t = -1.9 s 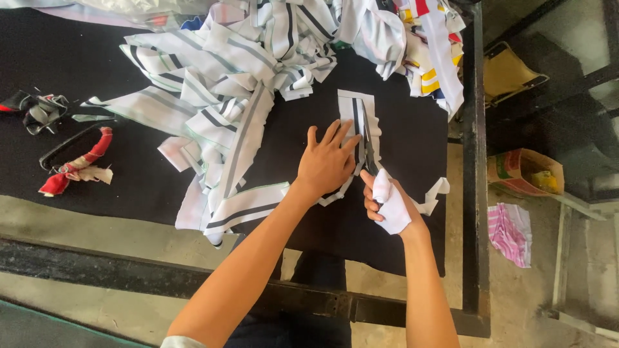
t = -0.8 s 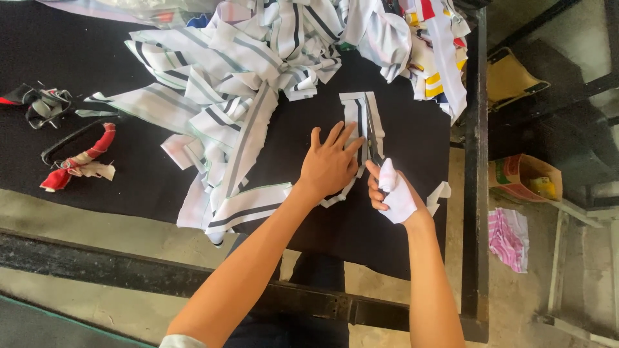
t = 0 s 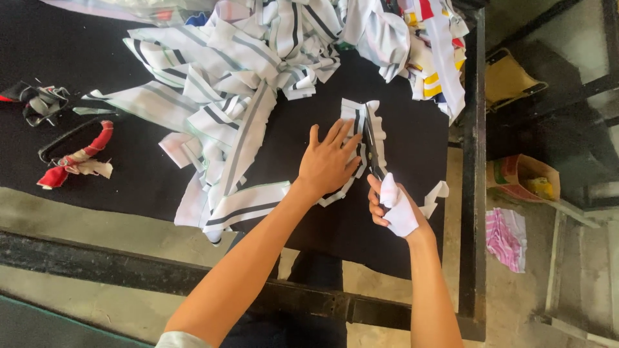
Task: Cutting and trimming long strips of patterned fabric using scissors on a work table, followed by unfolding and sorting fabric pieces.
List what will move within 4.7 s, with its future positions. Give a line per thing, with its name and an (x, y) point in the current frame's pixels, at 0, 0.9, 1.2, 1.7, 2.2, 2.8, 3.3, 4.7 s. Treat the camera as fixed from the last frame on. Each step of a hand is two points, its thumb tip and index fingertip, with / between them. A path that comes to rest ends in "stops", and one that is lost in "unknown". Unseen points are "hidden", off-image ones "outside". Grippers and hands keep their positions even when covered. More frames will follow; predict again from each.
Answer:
black-handled scissors: (374, 159) (371, 154) (370, 155) (370, 152) (370, 146) (374, 152) (374, 152) (438, 160)
white fabric strip with dark stripes: (288, 194) (287, 194) (287, 194) (287, 195) (287, 195) (287, 195) (287, 196) (303, 197)
small white cloth sleeve: (398, 208) (395, 202) (392, 202) (389, 201) (387, 192) (398, 199) (397, 199) (431, 214)
left hand: (359, 157)/(358, 137) (358, 160)/(360, 139) (357, 160)/(360, 139) (356, 161)/(360, 141) (356, 162)/(360, 142) (357, 159)/(358, 139) (357, 162)/(360, 142) (344, 205)/(353, 158)
right hand: (391, 180)/(379, 195) (386, 176)/(377, 189) (389, 173)/(375, 188) (389, 173)/(371, 182) (384, 165)/(365, 172) (387, 174)/(378, 188) (389, 174)/(379, 184) (433, 178)/(416, 196)

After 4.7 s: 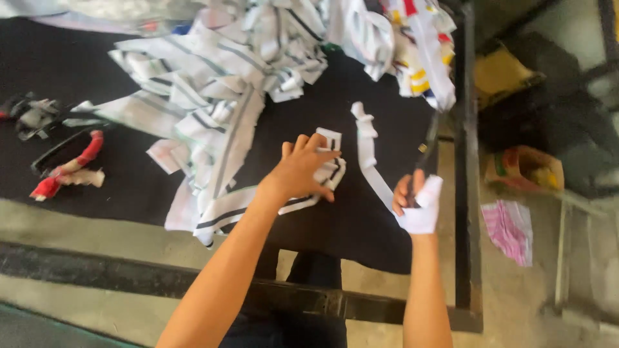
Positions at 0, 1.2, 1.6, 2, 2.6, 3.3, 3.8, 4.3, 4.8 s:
black-handled scissors: (425, 155) (412, 178) (420, 184) (424, 185) (425, 176) (450, 178) (436, 156) stops
white fabric strip with dark stripes: (290, 198) (233, 196) (191, 208) outside (222, 14) stops
small white cloth sleeve: (422, 208) (410, 231) (420, 238) (424, 239) (426, 226) (437, 218) (391, 194) (369, 168) (369, 168)
black and red patterned fabric: hidden hidden hidden hidden hidden hidden (360, 28) (360, 28) (326, 88)
left hand: (332, 203)/(338, 157) (264, 246)/(245, 163) (155, 186)/(173, 177) outside (395, 230)/(387, 202) (352, 193)/(357, 189) (319, 168)/(314, 143) (322, 166)/(315, 134) (314, 137)/(299, 108)
right hand: (422, 172)/(405, 191) (393, 200)/(381, 195) (374, 197)/(384, 202) (374, 197)/(385, 202) (383, 200)/(378, 196) (385, 191)/(388, 194) (407, 192)/(407, 165) (384, 74)/(406, 47) (331, 169)/(329, 173)

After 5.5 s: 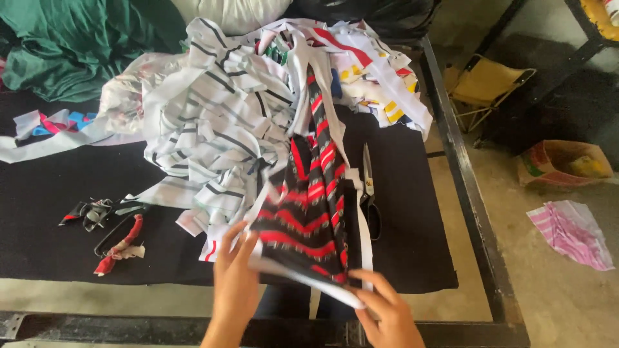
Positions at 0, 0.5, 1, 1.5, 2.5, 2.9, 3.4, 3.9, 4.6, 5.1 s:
black and red patterned fabric: (308, 208) (355, 229) (405, 246) (326, 238) (326, 227) (344, 205) (312, 145) (310, 157) (301, 154) (318, 206)
left hand: (254, 232)/(250, 222) (292, 291)/(296, 259) (255, 205)/(261, 199) (193, 215)/(187, 200) (278, 165)/(271, 147) (241, 125)/(238, 121) outside outside/(79, 18) outside/(75, 58) (192, 111)/(174, 110)
right hand: (356, 301)/(348, 291) (442, 312)/(430, 294) unknown

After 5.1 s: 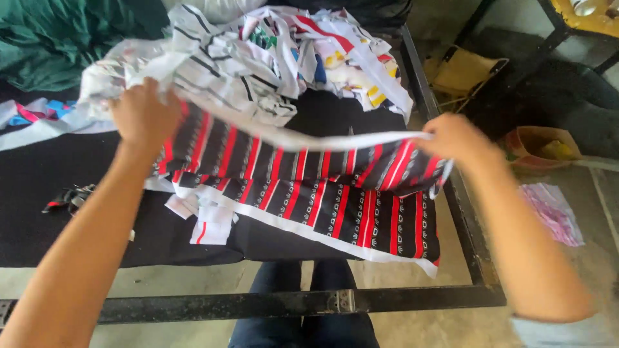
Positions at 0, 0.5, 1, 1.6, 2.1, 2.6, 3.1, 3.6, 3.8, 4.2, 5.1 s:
black and red patterned fabric: (305, 184) (299, 189) (290, 187) (296, 185) (290, 192) (254, 176) (246, 188) (247, 191) (239, 186) (239, 156) (191, 87)
bunch of white striped fabric scraps: (222, 82) (222, 82) (222, 82) (222, 82) (223, 94) (220, 84) (244, 101) (248, 105) (237, 88) (260, 102) (251, 99)
left hand: (176, 93)/(158, 93) (272, 202)/(279, 185) (312, 231)/(316, 222) (235, 126)/(198, 99) (304, 179)/(305, 175) (218, 109)/(215, 102) (306, 157)/(307, 144) (233, 109)/(221, 109) (304, 174)/(304, 143) (228, 143)/(220, 120) (304, 136)/(292, 113)
right hand: (410, 151)/(414, 151) (380, 191)/(383, 185) (403, 201)/(385, 180) (349, 217)/(359, 182) (378, 186)/(369, 178) (274, 187)/(278, 161) (272, 186)/(282, 165) (280, 180)/(282, 163) (301, 170)/(301, 154) (319, 155)/(323, 142) (348, 151)/(363, 145)

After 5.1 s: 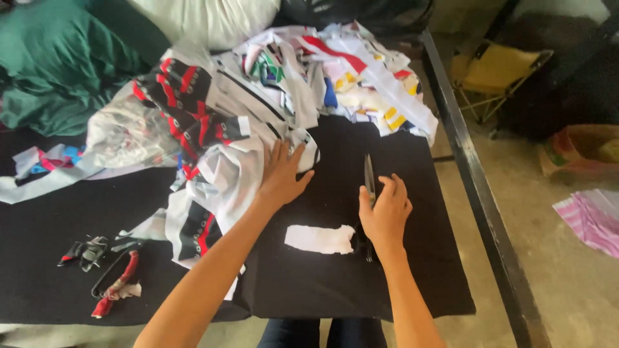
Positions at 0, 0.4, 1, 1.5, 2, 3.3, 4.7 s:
black and red patterned fabric: (198, 135) (198, 135) (198, 135) (198, 135) (198, 135) (198, 135) (213, 139)
bunch of white striped fabric scraps: (253, 140) (192, 131) stops
bunch of white, red and yellow fabric scraps: (372, 85) (372, 85) (372, 85) (372, 85) (372, 85) (353, 77) (325, 52)
left hand: (315, 169)/(301, 143) (352, 167)/(352, 140) (309, 123)/(300, 103) (310, 117)/(310, 90) (346, 109)/(347, 104) (323, 150)/(296, 109) (311, 153)/(297, 140)
right hand: (364, 187)/(381, 178) (377, 184)/(385, 180) (379, 184)/(383, 182) (378, 185)/(380, 185) (376, 185)/(379, 186) (309, 133)/(312, 115) (242, 133)/(233, 119)

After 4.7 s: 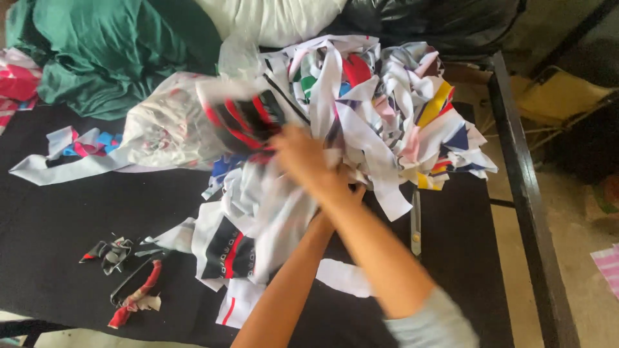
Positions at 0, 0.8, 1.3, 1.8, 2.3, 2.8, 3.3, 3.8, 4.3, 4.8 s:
black and red patterned fabric: (256, 159) (320, 204) stops
bunch of white scraps with thin red and dark stripes: hidden (282, 115) (353, 112) (349, 123) (335, 135) (356, 148) (371, 147) stops
bunch of white, blue and pink fabric scraps: hidden hidden hidden hidden hidden hidden (286, 81) (312, 100) (319, 151) (273, 229)
left hand: (356, 183)/(342, 167) (325, 204)/(314, 191) (317, 223)/(309, 211) (356, 195)/(349, 189) (361, 181)/(359, 184) (344, 161)/(342, 143) (266, 55)/(269, 68) (335, 119)/(340, 95) (353, 198)/(342, 188) (260, 235)/(271, 225)
right hand: (285, 150)/(277, 132) (285, 144)/(296, 101) (387, 131)/(412, 113) (344, 129)/(367, 92) (350, 130)/(353, 121) (376, 156)/(385, 136) (375, 157)/(386, 138) (375, 160)/(386, 143) (377, 152)/(390, 139) (375, 152)/(391, 139)

